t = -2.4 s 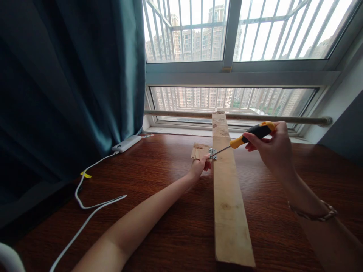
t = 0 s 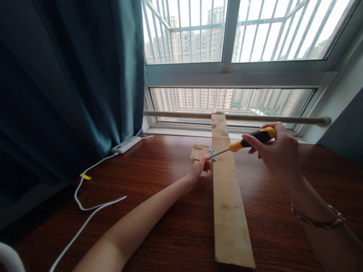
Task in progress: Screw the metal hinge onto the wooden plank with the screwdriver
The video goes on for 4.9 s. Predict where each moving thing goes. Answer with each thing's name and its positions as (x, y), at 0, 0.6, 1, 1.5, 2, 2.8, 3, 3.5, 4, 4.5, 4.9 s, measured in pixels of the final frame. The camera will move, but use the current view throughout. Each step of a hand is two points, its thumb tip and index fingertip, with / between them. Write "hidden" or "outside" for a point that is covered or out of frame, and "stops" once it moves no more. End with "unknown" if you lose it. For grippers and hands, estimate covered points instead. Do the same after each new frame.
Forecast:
yellow and black screwdriver: (248, 141) (247, 142) (245, 137) (247, 137) (249, 139) (251, 140) (269, 133) (254, 165) (250, 171) (250, 172) (245, 170)
right hand: (244, 136)/(259, 130) (241, 138)/(263, 139) (244, 137)/(255, 132) (245, 137)/(257, 127) (242, 140)/(255, 126) (243, 136)/(260, 130) (269, 122)/(282, 118) (245, 151)/(247, 149) (241, 158)/(244, 156) (239, 157)/(246, 159) (223, 148)/(224, 145)

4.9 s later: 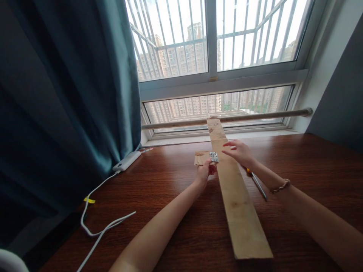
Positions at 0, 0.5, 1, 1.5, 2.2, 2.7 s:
right hand: (223, 149)/(224, 146) (211, 153)/(211, 152) unknown

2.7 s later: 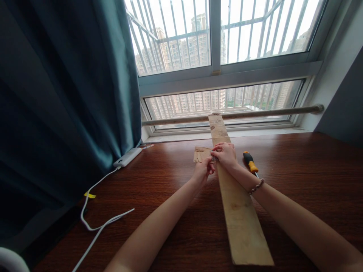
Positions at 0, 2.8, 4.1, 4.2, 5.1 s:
yellow and black screwdriver: (251, 165) (257, 129) (238, 132) stops
right hand: (212, 151)/(212, 151) (254, 128)/(261, 133) (230, 132)/(234, 137) stops

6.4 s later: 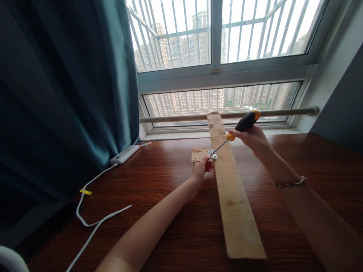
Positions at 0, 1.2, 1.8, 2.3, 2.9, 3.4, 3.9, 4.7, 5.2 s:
yellow and black screwdriver: (238, 129) (257, 134) (243, 161) (247, 160) stops
small wooden piece: (199, 155) (199, 155) (199, 155) (199, 155) (199, 154) (199, 154) (199, 153) (169, 153) (152, 161)
small metal screws: hidden hidden hidden hidden hidden hidden (215, 147) (220, 149) (224, 150)
left hand: (209, 156)/(211, 161) (209, 156)/(210, 159) (210, 156)/(211, 158) (211, 156)/(211, 157) (210, 155)/(211, 159) (211, 155)/(212, 158) (210, 156)/(211, 156) (176, 155)/(172, 155) unknown
right hand: (229, 132)/(238, 134) (246, 124)/(252, 133) (235, 156)/(243, 157) (228, 142)/(231, 144) (210, 156)/(211, 156) (210, 155)/(211, 155) (214, 146)/(214, 148) unknown

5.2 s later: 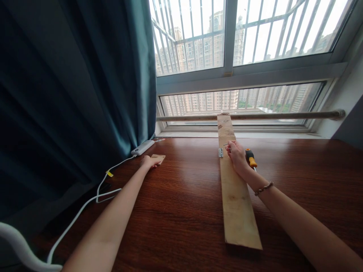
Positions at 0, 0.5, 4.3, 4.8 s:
small wooden piece: (169, 153) (157, 158) stops
small metal screws: (229, 149) (235, 153) (167, 159) (167, 159)

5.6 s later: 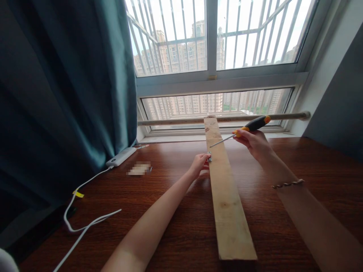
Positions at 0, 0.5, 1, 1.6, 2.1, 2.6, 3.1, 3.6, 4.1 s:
yellow and black screwdriver: (247, 129) (240, 133) (233, 129) (234, 130) (231, 129) (232, 129) (233, 129) (230, 129) (229, 130)
right hand: (238, 131)/(238, 131) (229, 135)/(231, 136) (223, 136)/(224, 132) (223, 129)/(228, 135) (220, 130)/(228, 136) unknown

